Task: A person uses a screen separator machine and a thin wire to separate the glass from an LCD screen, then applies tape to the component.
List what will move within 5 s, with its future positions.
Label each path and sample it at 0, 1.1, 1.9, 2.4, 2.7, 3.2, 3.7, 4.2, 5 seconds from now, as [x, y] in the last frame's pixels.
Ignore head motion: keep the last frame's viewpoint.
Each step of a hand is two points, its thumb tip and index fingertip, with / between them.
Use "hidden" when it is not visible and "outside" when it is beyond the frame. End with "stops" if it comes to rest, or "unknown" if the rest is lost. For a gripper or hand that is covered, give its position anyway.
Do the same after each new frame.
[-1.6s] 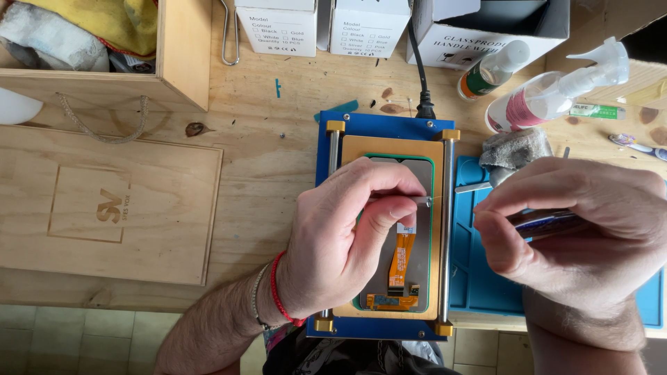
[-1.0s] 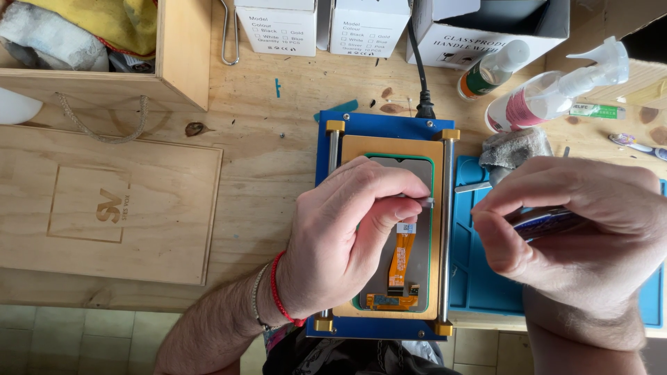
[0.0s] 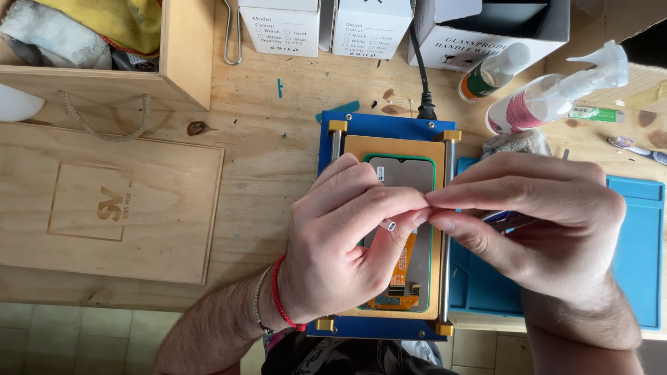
clear wire spool with blue label: [507, 220] [537, 222] [527, 225] [527, 224] [528, 221] [485, 195] [434, 192] [408, 187] [309, 163]
small metal wire handle rod: [387, 224] [428, 205] [431, 210] [437, 213] [432, 209] [404, 192] [399, 163] [383, 151] [257, 129]
left hand: [417, 200]/[421, 210] [421, 199]/[436, 199] [422, 200]/[441, 198] [423, 201]/[446, 201] [431, 206]/[442, 201] [419, 197]/[419, 189] [426, 194]/[421, 135] [404, 182]/[378, 118] [299, 162]/[262, 80]
right hand: [434, 221]/[440, 198] [462, 207]/[475, 198] [452, 209]/[466, 204] [453, 210]/[464, 202] [454, 233]/[484, 184] [466, 214]/[466, 175] [432, 209]/[455, 155] [567, 124]/[555, 88] [263, 100]/[253, 116]

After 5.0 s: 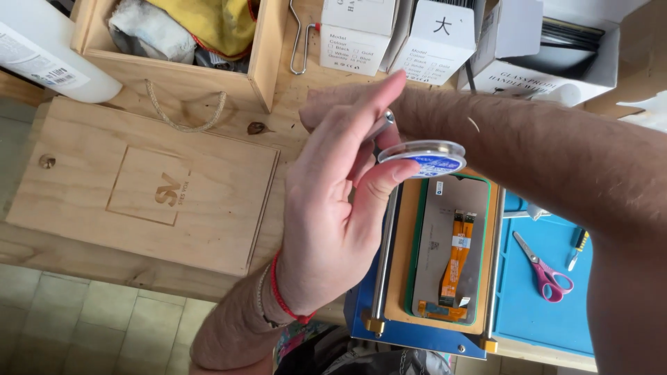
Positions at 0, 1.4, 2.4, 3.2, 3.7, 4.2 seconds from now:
clear wire spool with blue label: [422, 158] [488, 202] [488, 196] [483, 194] hidden hidden
small metal wire handle rod: [379, 125] [475, 177] [489, 182] [458, 186] [458, 192] [467, 197]
left hand: [411, 157]/[395, 85] [467, 197]/[497, 152] [480, 193]/[504, 153] [474, 191]/[503, 153] [472, 184]/[501, 156] [486, 187]/[507, 160]
right hand: [332, 107]/[319, 120] [592, 166]/[587, 153] [518, 180]/[507, 170] [505, 189]/[509, 172] [498, 197]/[505, 178] [496, 207]/[504, 186]

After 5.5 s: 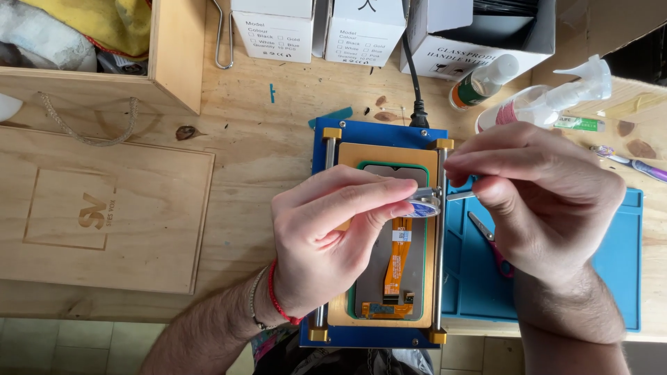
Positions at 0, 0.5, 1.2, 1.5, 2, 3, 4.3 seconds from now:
clear wire spool with blue label: [417, 206] [417, 203] [418, 211] hidden hidden [387, 232] [392, 215]
small metal wire handle rod: [423, 193] [422, 192] [423, 200] [423, 206] [417, 210] [421, 198] [428, 190]
left hand: [405, 196]/[407, 186] [403, 194]/[405, 186] [403, 202]/[409, 198] [399, 201]/[410, 201] [413, 209]/[413, 192] [395, 204]/[394, 191] [393, 198]/[401, 190]
right hand: [481, 186]/[456, 166] [455, 179]/[447, 172] [441, 198]/[437, 182] [438, 211]/[439, 186] [449, 208]/[444, 191] [451, 192]/[447, 179] [448, 190]/[443, 175]

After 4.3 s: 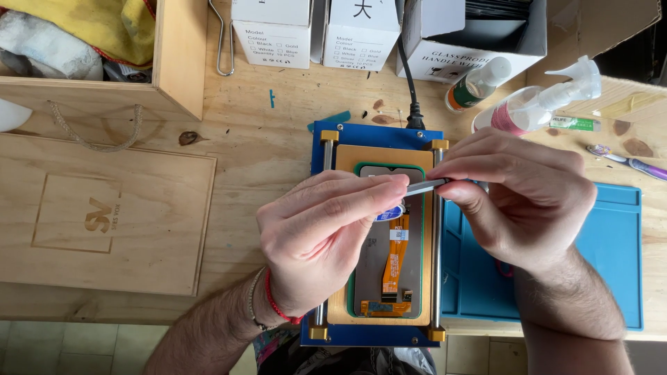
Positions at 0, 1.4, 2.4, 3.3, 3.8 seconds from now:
clear wire spool with blue label: [388, 211] hidden [376, 210] stops
small metal wire handle rod: [422, 187] [424, 186] [418, 186] [422, 186] [410, 173]
left hand: [389, 196]/[395, 187] [398, 191]/[402, 186] [389, 187]/[395, 178] [402, 200]/[404, 187] [387, 180]/[389, 167]
right hand: [442, 187]/[437, 173] [446, 179]/[444, 181] [439, 186]/[440, 184] [442, 181]/[441, 181] [460, 164]/[433, 163]

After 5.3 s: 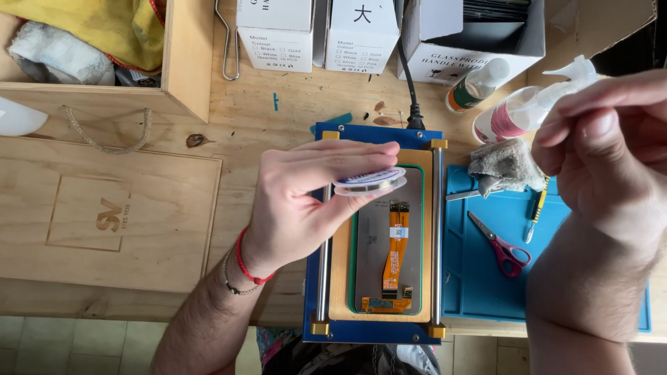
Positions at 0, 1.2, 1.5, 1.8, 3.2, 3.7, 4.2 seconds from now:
clear wire spool with blue label: [370, 182] [302, 109] [311, 117] [314, 112] [384, 178] [400, 206] [411, 209]
small metal wire handle rod: hidden hidden hidden [489, 184] [631, 191] hidden hidden
left hand: [382, 184]/[388, 162] [303, 109]/[281, 93] [303, 115]/[289, 100] [307, 114]/[288, 92] [380, 183]/[380, 200] [387, 198]/[390, 224] [390, 202]/[396, 229]
right hand: [594, 111]/[570, 103] [492, 178]/[479, 145] [480, 189]/[471, 180] [486, 202]/[476, 185] [653, 237]/[621, 173] unknown

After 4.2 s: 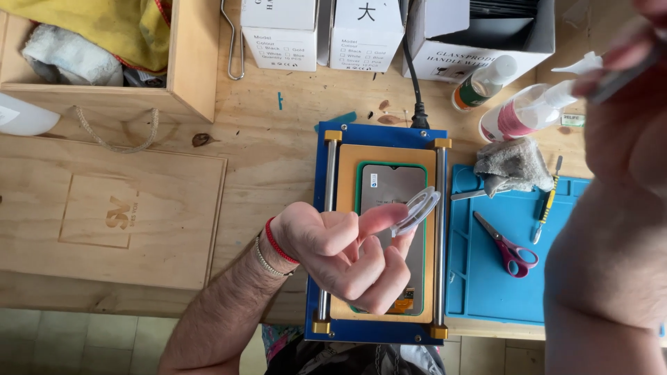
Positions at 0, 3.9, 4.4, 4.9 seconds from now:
clear wire spool with blue label: [416, 211] [356, 146] [345, 144] [369, 168]
left hand: [394, 204]/[400, 231] [349, 149]/[335, 148] [348, 138]/[342, 135] [369, 165]/[378, 143]

